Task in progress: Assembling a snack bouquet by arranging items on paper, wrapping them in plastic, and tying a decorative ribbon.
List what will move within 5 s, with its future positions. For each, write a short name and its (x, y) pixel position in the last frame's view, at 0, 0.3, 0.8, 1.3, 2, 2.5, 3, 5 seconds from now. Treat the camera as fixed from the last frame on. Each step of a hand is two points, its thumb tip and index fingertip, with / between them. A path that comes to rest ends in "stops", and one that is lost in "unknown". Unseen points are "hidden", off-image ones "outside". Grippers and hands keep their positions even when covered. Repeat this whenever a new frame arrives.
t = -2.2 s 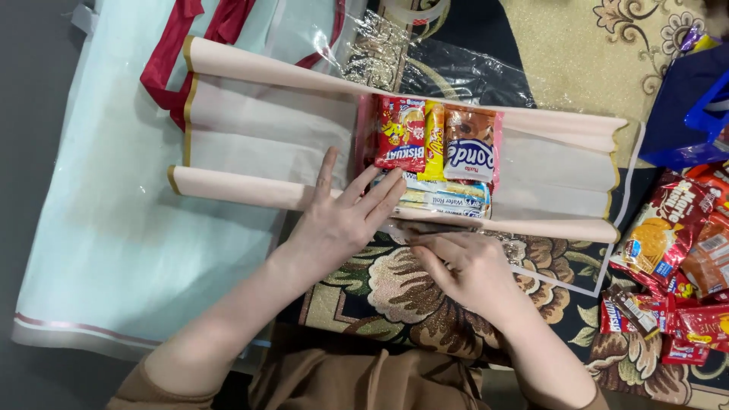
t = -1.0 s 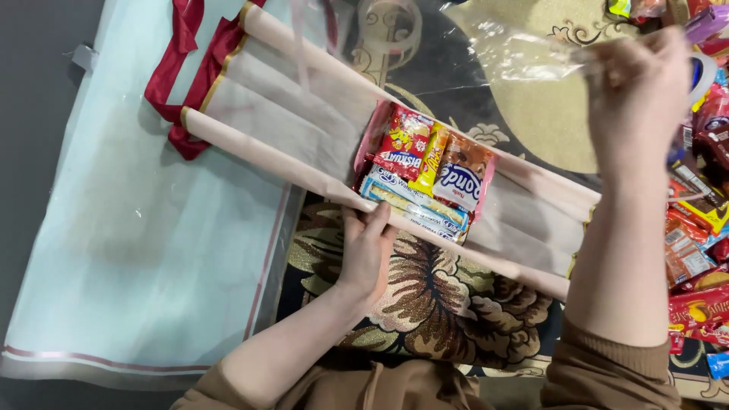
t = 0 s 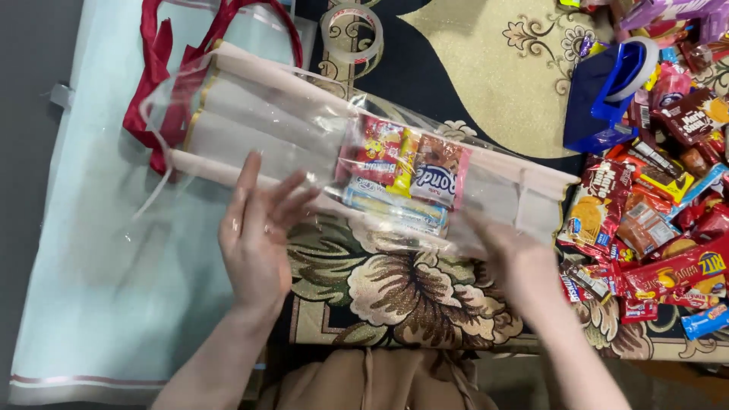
pink paper bundle with snacks: (391, 169) (391, 169) (391, 169) (391, 169) (386, 168) (383, 167) (397, 151) (460, 166)
clear plastic sheet with pink border: (359, 177) (419, 107) (389, 144) (389, 170) (389, 170) (382, 169) (397, 160) (459, 169)
left hand: (261, 190)/(253, 152) (249, 42)/outside (282, 186)/(279, 166) (266, 228)/(243, 220) (351, 223)/(341, 204) (321, 190)/(325, 171) (315, 142)/(350, 122) (373, 140)/(381, 131)
right hand: (498, 236)/(466, 212) (707, 193)/(711, 143) (503, 254)/(477, 234) (465, 311)/(475, 242) (422, 120)/(399, 121) (449, 128)/(420, 130) (464, 143)/(433, 159) outside/(539, 50)

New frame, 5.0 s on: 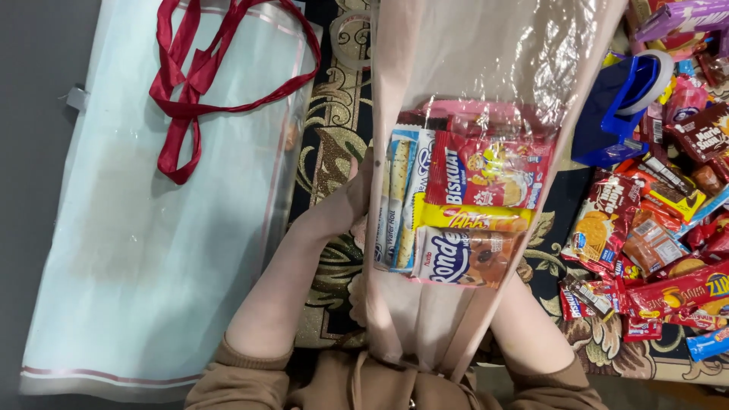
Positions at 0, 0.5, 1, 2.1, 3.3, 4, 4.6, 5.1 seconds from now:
pink paper bundle with snacks: (461, 188) (446, 188) (560, 111) (394, 201) stops
clear plastic sheet with pink border: (461, 188) (446, 188) (524, 122) (405, 204) (403, 202) stops
left hand: (377, 157)/(386, 144) (363, 147)/(380, 157) (365, 193)/(376, 188) (396, 192)/(402, 161) (398, 263)/(398, 213) (349, 239)/(360, 233) (410, 284)/(421, 250) (420, 277)/(426, 246)

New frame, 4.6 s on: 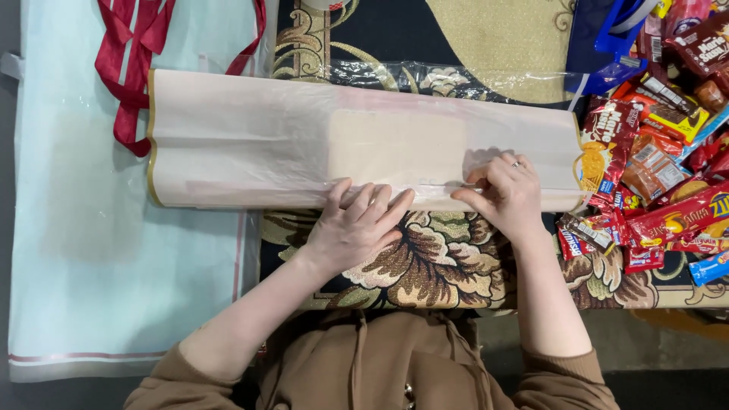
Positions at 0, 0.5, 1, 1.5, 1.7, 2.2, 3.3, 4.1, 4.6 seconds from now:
left hand: (401, 235)/(409, 198) (412, 228)/(414, 193) (412, 221)/(416, 193) (409, 217)/(414, 192) (412, 219)/(413, 192) (413, 217)/(414, 191) (414, 216)/(414, 192) (376, 203)/(398, 183) (383, 201)/(398, 181)
right hand: (451, 191)/(473, 183) (593, 112)/(589, 127) (633, 39)/(637, 49) (629, 88)/(624, 100) (616, 90)/(613, 105) (601, 100)/(600, 109) (621, 96)/(618, 104) (401, 190)/(404, 192) (398, 190)/(405, 189)

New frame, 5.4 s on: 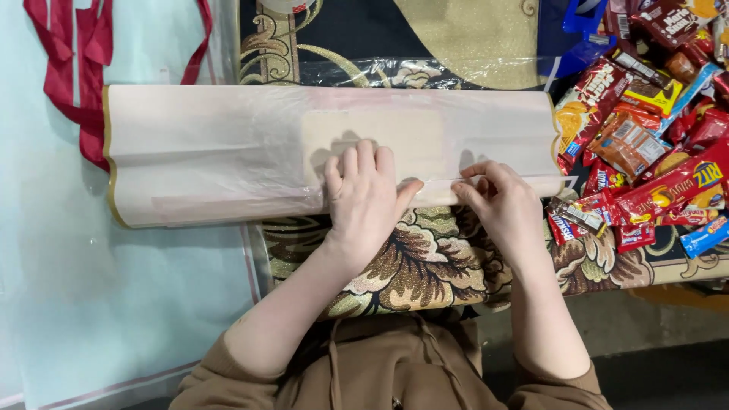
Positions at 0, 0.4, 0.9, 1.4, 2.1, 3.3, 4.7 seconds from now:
left hand: (417, 183)/(381, 165) (419, 181)/(372, 151) (422, 180)/(371, 153) (421, 182)/(373, 155) (415, 179)/(377, 163) (415, 181)/(380, 169) (415, 173)/(379, 163)
right hand: (452, 189)/(464, 177) (612, 55)/(609, 55) (613, 29)/(614, 37) (592, 56)/(585, 68) (530, 128)/(529, 132) (441, 185)/(454, 172) (589, 63)/(590, 69)

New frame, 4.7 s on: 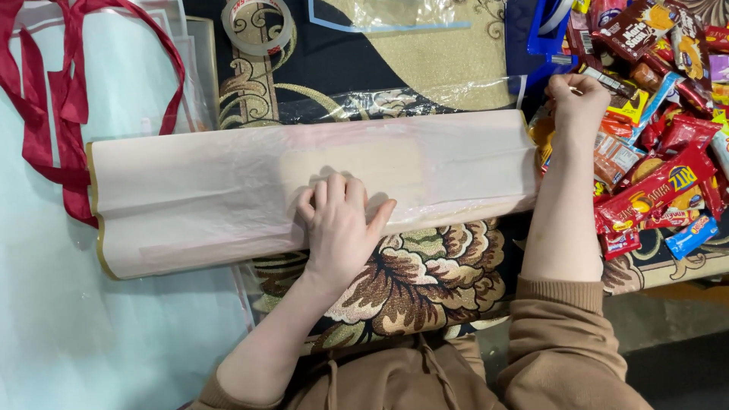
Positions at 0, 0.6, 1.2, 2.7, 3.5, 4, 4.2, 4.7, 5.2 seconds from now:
pink paper bundle with snacks: (328, 184) (328, 184) (328, 184) (338, 179) (341, 123) (350, 169) (349, 183) (344, 177) (344, 177)
clear plastic sheet with pink border: (342, 174) (342, 174) (342, 174) (349, 171) (349, 123) (348, 175) (347, 191) (342, 190) (337, 185)
left hand: (393, 201)/(358, 193) (255, 199)/(254, 204) (268, 228)/(280, 221) (334, 279)/(331, 249) (300, 111)/(259, 74) (382, 138)/(377, 115) (372, 147)/(377, 110) (341, 289)/(336, 273) (329, 265)/(330, 254)
right hand: (554, 80)/(555, 85) (569, 89)/(570, 85) (336, 241)/(316, 219) (362, 107)/(352, 69) (430, 117)/(432, 107) (356, 246)/(359, 244) (356, 252)/(354, 244) (403, 263)/(403, 243) (409, 232)/(412, 238)

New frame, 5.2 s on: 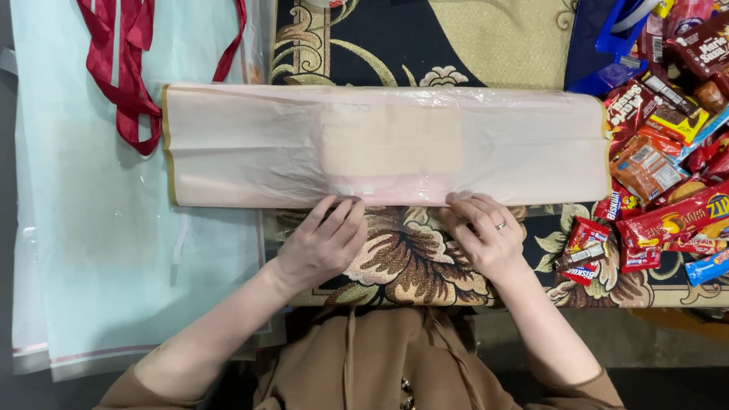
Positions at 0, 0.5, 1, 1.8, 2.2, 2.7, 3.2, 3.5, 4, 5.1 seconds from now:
left hand: (361, 228)/(363, 218) (354, 210)/(359, 210) (346, 202)/(346, 204) (414, 191)/(409, 172) (409, 184)/(408, 179) (408, 184)/(403, 181) (404, 181)/(404, 178) (396, 176)/(405, 171) (424, 179)/(427, 133) (425, 180)/(427, 133)
right hand: (441, 212)/(443, 218) (443, 208)/(439, 208) (423, 201)/(417, 196) (422, 199)/(421, 173) (536, 215)/(534, 209) (451, 194)/(452, 177) (429, 192)/(430, 168) (415, 186)/(420, 169) (542, 112)/(540, 101) (615, 85)/(617, 88)

